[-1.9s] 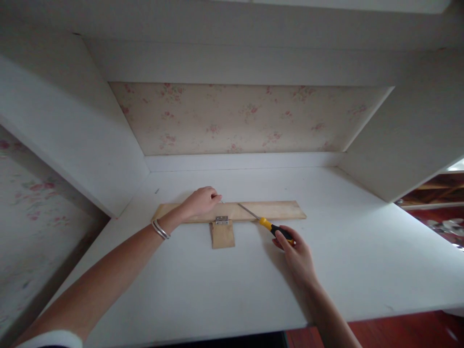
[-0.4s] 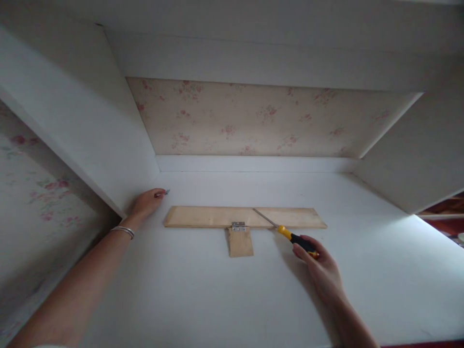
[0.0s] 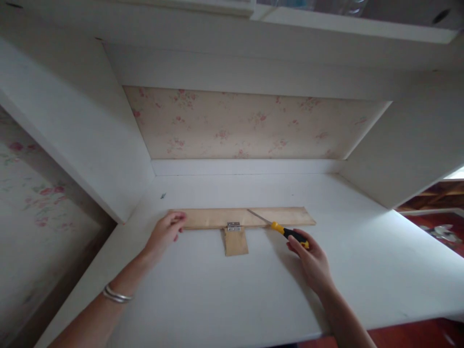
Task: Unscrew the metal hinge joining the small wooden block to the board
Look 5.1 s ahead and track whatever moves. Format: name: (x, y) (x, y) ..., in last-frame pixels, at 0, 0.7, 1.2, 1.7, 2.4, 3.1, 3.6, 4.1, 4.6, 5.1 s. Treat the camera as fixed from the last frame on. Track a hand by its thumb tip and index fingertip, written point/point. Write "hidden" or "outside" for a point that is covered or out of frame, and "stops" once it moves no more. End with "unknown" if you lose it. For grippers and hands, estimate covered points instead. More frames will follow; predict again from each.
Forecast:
yellow and black screwdriver: (281, 229) (272, 208) (254, 203) (249, 204) (249, 206) (247, 206) (242, 207) (243, 207) (242, 208) (239, 210)
left hand: (186, 220)/(187, 217) (233, 230)/(231, 234) (233, 228)/(231, 235) (232, 229)/(230, 235) (231, 231)/(230, 236) (230, 232)/(229, 236) (230, 232)/(229, 236) (231, 232)/(229, 236) (230, 232)/(229, 237) (228, 236)/(226, 239)
right hand: (291, 238)/(294, 230) (283, 185)/(283, 184) (257, 180)/(258, 182) (250, 181)/(253, 183) (248, 184)/(252, 185) (246, 194)/(250, 186) (233, 192)/(239, 190) (237, 193)/(241, 182) (240, 195)/(243, 177) (240, 203)/(244, 197)

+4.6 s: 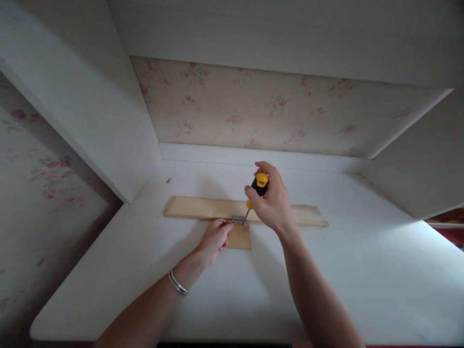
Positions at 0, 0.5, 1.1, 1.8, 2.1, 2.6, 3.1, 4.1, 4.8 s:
right hand: (251, 187)/(256, 167) (250, 196)/(254, 189) (246, 194)/(255, 189) (246, 200)/(251, 188) (245, 197)/(251, 186) (242, 198)/(249, 187) (255, 204)/(247, 184) (249, 198)/(246, 184) (251, 196)/(246, 182)

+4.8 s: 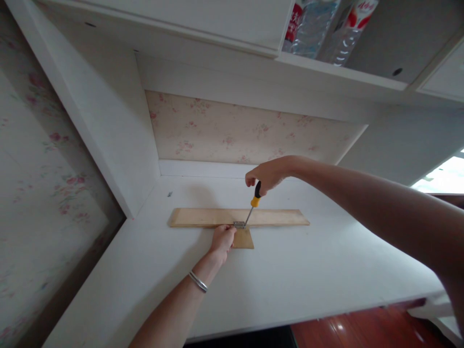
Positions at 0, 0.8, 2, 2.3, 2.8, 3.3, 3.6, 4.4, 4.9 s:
right hand: (257, 197)/(250, 188) (250, 197)/(248, 189) (249, 194)/(249, 189) (249, 192)/(253, 188) (253, 198)/(246, 186) (246, 189)/(253, 187) (249, 190)/(253, 185) (250, 193)/(252, 189) (254, 196)/(248, 187)

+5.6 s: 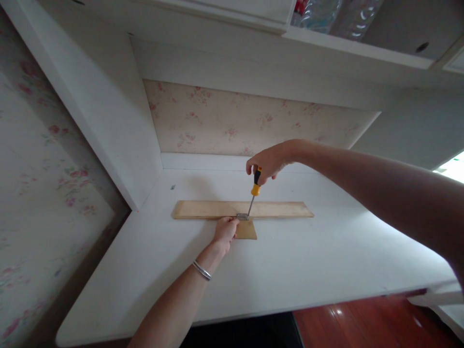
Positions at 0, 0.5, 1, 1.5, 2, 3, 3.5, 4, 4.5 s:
yellow and black screwdriver: (255, 190) (254, 189) (255, 189) (258, 188) (255, 187) (265, 181) (278, 201) (276, 209) (276, 209)
left hand: (239, 222)/(238, 225) (239, 221)/(238, 225) (238, 222)/(237, 225) (239, 221)/(239, 225) (240, 221)/(238, 225) (240, 221)/(240, 225) (242, 220)/(242, 226) (238, 220)/(237, 220) (246, 220)/(253, 218)
right hand: (257, 185)/(252, 179) (252, 184)/(252, 180) (260, 187)/(252, 179) (258, 185)/(256, 178) (257, 182)/(255, 177) (272, 175)/(269, 171) (291, 200)/(289, 199) (289, 210)/(286, 208) (289, 211)/(287, 209)

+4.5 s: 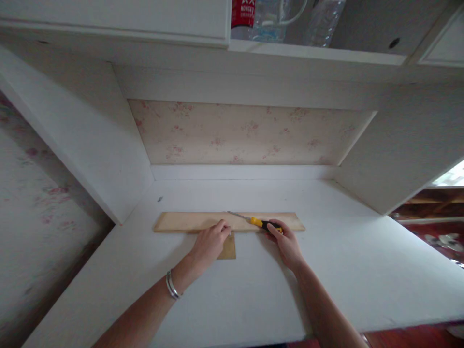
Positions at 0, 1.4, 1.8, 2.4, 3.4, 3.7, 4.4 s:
yellow and black screwdriver: (257, 222) (258, 222) (256, 222) (256, 222) (261, 208) (241, 197) (223, 201)
small metal screw: (231, 230) (162, 203) (149, 202) (157, 199) stops
left hand: (222, 235)/(232, 233) (162, 205)/(162, 205) (146, 204)/(146, 203) (156, 199)/(156, 199) (214, 232)/(215, 243) (217, 232)/(219, 234) (217, 231)/(219, 237)
right hand: (270, 225)/(270, 222) (269, 225)/(270, 221) (268, 225)/(269, 221) (268, 225)/(269, 221) (273, 199)/(277, 194) (251, 183)/(255, 175) (228, 181)/(229, 177)

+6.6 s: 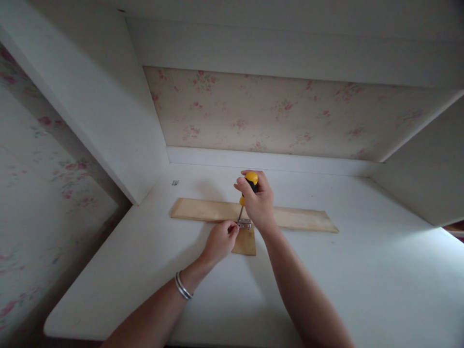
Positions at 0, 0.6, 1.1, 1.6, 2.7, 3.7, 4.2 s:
right hand: (240, 181)/(242, 176) (243, 178)/(249, 171) (243, 178)/(247, 173) (237, 181)/(252, 182) (244, 195)/(239, 183) (240, 199)/(238, 186) (230, 183)/(247, 185)

